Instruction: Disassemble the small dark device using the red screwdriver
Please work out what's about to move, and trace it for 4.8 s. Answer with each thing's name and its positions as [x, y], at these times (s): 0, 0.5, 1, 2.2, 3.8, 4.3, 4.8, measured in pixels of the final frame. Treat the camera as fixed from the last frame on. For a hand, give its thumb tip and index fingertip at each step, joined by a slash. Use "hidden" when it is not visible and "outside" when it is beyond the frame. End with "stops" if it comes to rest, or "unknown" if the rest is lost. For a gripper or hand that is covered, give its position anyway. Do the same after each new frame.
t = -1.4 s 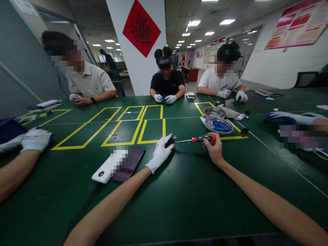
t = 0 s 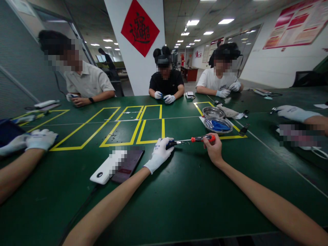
small dark device: [172, 143] [172, 143] [170, 143] [170, 142] [120, 119] stops
left hand: [172, 147]/[174, 140] [173, 147]/[174, 140] [171, 146]/[173, 137] [172, 145]/[174, 139] [128, 121]/[123, 119] unknown

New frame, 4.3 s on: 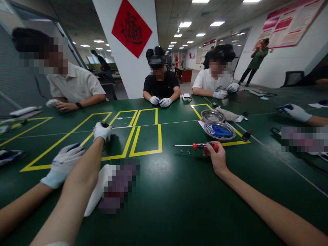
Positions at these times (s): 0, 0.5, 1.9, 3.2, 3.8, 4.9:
red and black screwdriver: [198, 146] [198, 146] [200, 149] [197, 148] [199, 148] [209, 141]
bunch of tiny screws: hidden hidden hidden [115, 148] [143, 138] [182, 140]
right hand: [208, 145]/[210, 143] [208, 145]/[209, 143] [210, 147]/[212, 145] [208, 146]/[210, 144] [209, 146]/[210, 144] [221, 142]/[222, 141]

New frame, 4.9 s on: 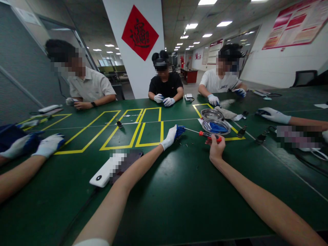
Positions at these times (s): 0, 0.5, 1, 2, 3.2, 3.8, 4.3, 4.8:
red and black screwdriver: [203, 134] [204, 134] [207, 133] [206, 132] [187, 146] [181, 165] [180, 168] [180, 169]
small dark device: [241, 133] [241, 133] [241, 133] [241, 133] [241, 133] [242, 133] [242, 132] [238, 141]
bunch of tiny screws: [180, 133] [181, 135] [191, 135] [187, 144] stops
left hand: [177, 123]/[183, 127] [182, 131]/[184, 130] [192, 131]/[195, 133] [155, 133]/[154, 131] [181, 150]/[181, 138] [182, 172]/[188, 162] [181, 173]/[186, 166] [181, 174]/[185, 167]
right hand: [213, 134]/[216, 134] [214, 134]/[216, 134] [217, 133]/[220, 134] [216, 133]/[219, 133] [192, 149]/[196, 144] [235, 135]/[242, 128] [238, 134]/[245, 131] [231, 141]/[235, 139]

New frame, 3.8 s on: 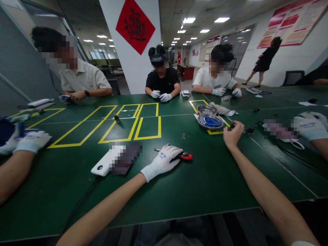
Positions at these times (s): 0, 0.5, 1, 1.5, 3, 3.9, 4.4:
red and black screwdriver: [177, 155] [176, 157] [176, 158] [175, 163] stops
small dark device: [233, 126] [234, 126] [229, 134] [170, 143] [170, 132] stops
left hand: [178, 160]/[184, 151] [177, 161]/[182, 155] [178, 162]/[181, 156] [176, 149]/[173, 136] [176, 136]/[174, 131] [175, 136]/[174, 131] [173, 134]/[172, 130]
right hand: [227, 128]/[232, 121] [230, 128]/[236, 125] [223, 134]/[227, 131] [185, 145]/[182, 138] [176, 130]/[175, 131] [177, 135]/[173, 134] [178, 135]/[175, 132]

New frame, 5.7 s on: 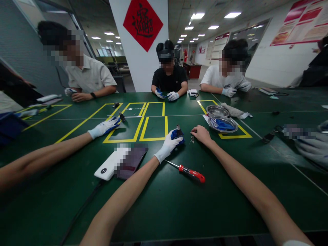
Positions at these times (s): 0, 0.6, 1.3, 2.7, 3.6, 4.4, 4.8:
right hand: [191, 133]/[193, 132] [188, 131]/[187, 132] [192, 133]/[194, 132] [183, 131]/[182, 132] [183, 136]/[180, 135] [188, 136]/[188, 135] [187, 134]/[187, 135]

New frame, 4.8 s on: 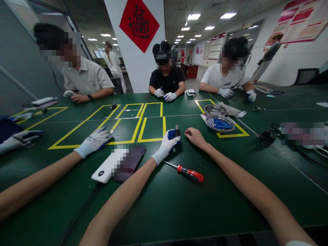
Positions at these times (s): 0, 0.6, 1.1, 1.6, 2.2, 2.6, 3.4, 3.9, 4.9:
small dark device: [177, 133] [177, 132] [178, 132] [178, 132] [177, 130] [177, 132] [172, 137] [172, 140] [180, 144]
left hand: [180, 137]/[176, 131] [179, 136]/[179, 132] [179, 136]/[179, 131] [179, 135]/[178, 131] [180, 133]/[178, 131] [179, 134]/[178, 131] [177, 139]/[175, 136] [178, 144]/[176, 139] [184, 149]/[184, 141]
right hand: [185, 134]/[185, 135] [182, 131]/[181, 133] [183, 132]/[181, 134] [182, 134]/[179, 134] [182, 135]/[179, 132] [182, 135]/[180, 133] [190, 150]/[184, 146] [189, 151]/[184, 148] [188, 149]/[184, 144]

